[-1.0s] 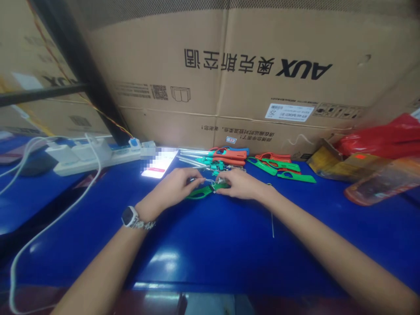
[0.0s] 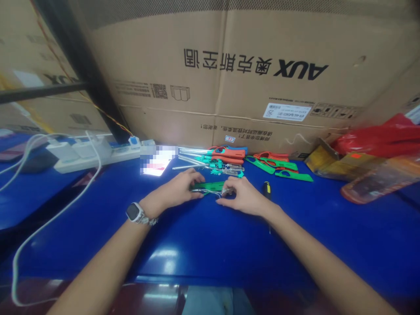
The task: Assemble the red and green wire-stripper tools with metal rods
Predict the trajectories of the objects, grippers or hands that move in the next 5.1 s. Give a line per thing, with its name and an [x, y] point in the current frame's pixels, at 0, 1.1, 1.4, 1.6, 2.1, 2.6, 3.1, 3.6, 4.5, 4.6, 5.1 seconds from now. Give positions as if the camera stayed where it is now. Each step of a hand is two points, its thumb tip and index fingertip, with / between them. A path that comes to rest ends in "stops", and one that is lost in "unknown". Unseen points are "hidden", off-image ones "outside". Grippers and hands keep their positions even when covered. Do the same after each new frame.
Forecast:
green plastic handle shell: [210, 186] [205, 190] [207, 189] [209, 189] [214, 188] [218, 189] [218, 188] [218, 188] [219, 188] [218, 189] [222, 187]
long metal rod: hidden hidden [174, 215] [174, 231] [179, 228] [176, 230] [173, 236] [175, 234] [176, 234] [176, 233] [170, 240]
small dark cartridge with tube: [227, 194] [225, 188] [226, 189] [227, 188] [229, 186] [228, 186] [228, 186] [228, 183] [228, 186] stops
left hand: [203, 195]/[205, 184] [210, 197]/[212, 189] [212, 194]/[212, 189] [213, 192]/[211, 189] [213, 192]/[211, 183] [213, 193]/[216, 191] [215, 197]/[212, 195] [215, 197]/[213, 195] [216, 196]/[215, 196] [216, 197]/[213, 197] [216, 196]/[216, 194]
right hand: [217, 201]/[225, 197] [217, 191]/[211, 192] [218, 191]/[210, 191] [220, 190]/[213, 188] [223, 187]/[217, 184] [222, 187]/[217, 184] [223, 187]/[217, 183] [227, 190]/[215, 184] [223, 197]/[214, 182] [222, 198]/[215, 182] [228, 197]/[221, 172]

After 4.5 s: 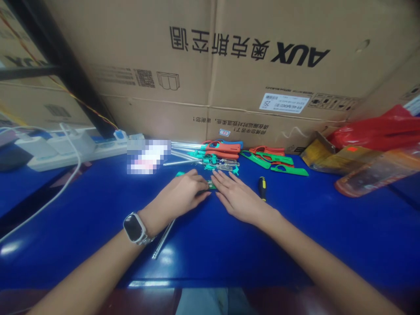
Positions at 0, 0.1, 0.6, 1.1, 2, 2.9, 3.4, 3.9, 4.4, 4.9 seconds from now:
green plastic handle shell: [211, 186] [211, 186] [215, 184] [213, 185] [196, 185] [196, 187] [196, 187] [196, 187] [197, 187] [202, 188]
long metal rod: [165, 234] [165, 234] [158, 242] [153, 245] [160, 222] [176, 183] [179, 184] [178, 185] stops
left hand: [209, 194]/[208, 193] [209, 195]/[206, 194] [209, 193]/[209, 191] [208, 192]/[205, 193] [193, 193]/[183, 183] [177, 183]/[182, 181] [175, 182]/[182, 184] [175, 184]/[182, 185] [184, 187]/[187, 181] [192, 185]/[196, 177]
right hand: [216, 194]/[208, 179] [216, 195]/[208, 179] [222, 194]/[215, 168] [223, 195]/[214, 181] [209, 193]/[206, 177] [211, 195]/[207, 179] [211, 195]/[206, 179] [211, 195]/[205, 180] [211, 195]/[206, 177] [220, 184]/[212, 172]

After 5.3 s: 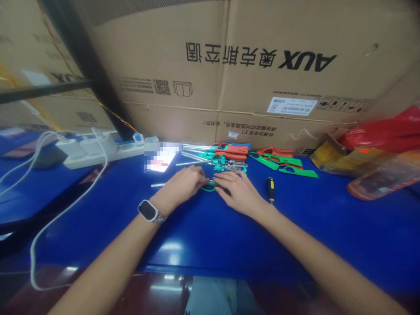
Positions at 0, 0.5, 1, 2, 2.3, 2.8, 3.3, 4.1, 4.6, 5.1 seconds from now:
long metal rod: [159, 186] [156, 188] [153, 191] [157, 190] [157, 190] [157, 190] [157, 190] hidden hidden hidden
small dark cartridge with tube: hidden hidden hidden [231, 185] [231, 185] [231, 185] [231, 185] [231, 185] [222, 188] [219, 188]
small teal plastic trigger: hidden hidden hidden [215, 165] [215, 167] [218, 176] [217, 172] [215, 179] [210, 185] [209, 185]
left hand: [205, 182]/[208, 185] [205, 182]/[207, 185] [204, 185]/[206, 188] [205, 173]/[207, 171] [210, 174]/[216, 165] [220, 172]/[218, 165] [218, 169]/[212, 167] [213, 176]/[211, 180] [203, 185]/[205, 185] [201, 183]/[204, 185]
right hand: [215, 187]/[210, 181] [215, 185]/[212, 185] [216, 184]/[214, 185] [221, 168]/[222, 170] [218, 169]/[217, 172] [217, 180]/[216, 168] [218, 175]/[217, 173] [213, 184]/[213, 176] [210, 190]/[208, 183] [209, 189]/[207, 185]

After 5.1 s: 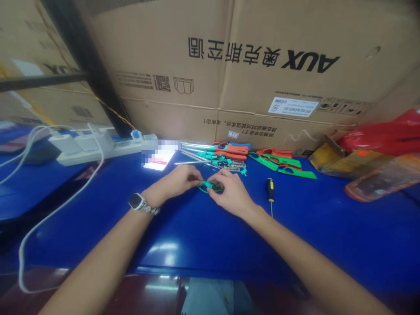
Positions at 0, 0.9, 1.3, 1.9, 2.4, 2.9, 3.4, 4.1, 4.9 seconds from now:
right hand: [209, 188]/[206, 184] [210, 185]/[207, 186] [212, 186]/[209, 185] [210, 184]/[209, 182] [211, 184]/[209, 184] stops

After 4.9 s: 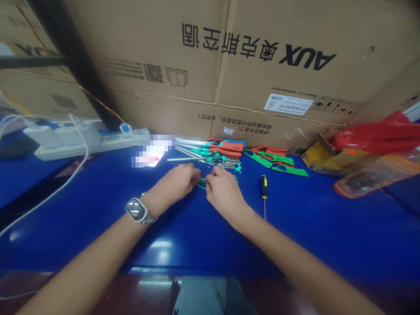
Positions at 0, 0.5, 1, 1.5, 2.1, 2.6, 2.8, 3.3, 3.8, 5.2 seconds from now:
left hand: [193, 180]/[195, 186] [199, 184]/[200, 185] [199, 183]/[200, 185] [199, 183]/[200, 184] [199, 183]/[201, 183] [203, 187]/[201, 183] [204, 185]/[201, 183] stops
right hand: [209, 181]/[207, 185] [211, 181]/[208, 184] [210, 181]/[208, 184] [210, 182]/[207, 186] [211, 182]/[213, 177] [212, 180]/[211, 180] [212, 180]/[212, 180] [212, 181]/[211, 181] stops

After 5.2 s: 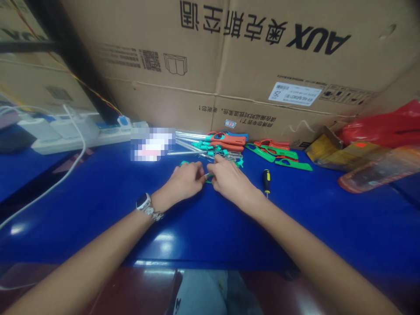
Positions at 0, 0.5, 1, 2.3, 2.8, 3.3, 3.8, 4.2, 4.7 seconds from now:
green plastic handle shell: [209, 179] [209, 179] [209, 178] [217, 177] [219, 177] [215, 177] [213, 179] [211, 180] [209, 182]
long metal rod: hidden hidden hidden [160, 185] [161, 185] [157, 183] [155, 183] [153, 183] [151, 183]
small dark cartridge with tube: hidden hidden hidden [235, 179] [234, 178] [233, 177] [233, 179] [223, 181] hidden
small teal plastic trigger: hidden hidden hidden [220, 178] [221, 177] [216, 176] [215, 178] [210, 178] [209, 178]
left hand: [205, 178]/[201, 178] [206, 177]/[201, 178] [209, 178]/[208, 174] [219, 183]/[221, 174] [219, 179]/[218, 174] [216, 180]/[215, 174] [204, 175]/[214, 177] [204, 176]/[206, 179] [196, 180]/[206, 184]
right hand: [217, 176]/[210, 177] [216, 174]/[214, 179] [216, 180]/[211, 177] [226, 179]/[220, 172] [230, 177]/[224, 173] [229, 179]/[225, 173] [226, 178]/[222, 170] [213, 179]/[210, 176] [213, 179]/[209, 177]

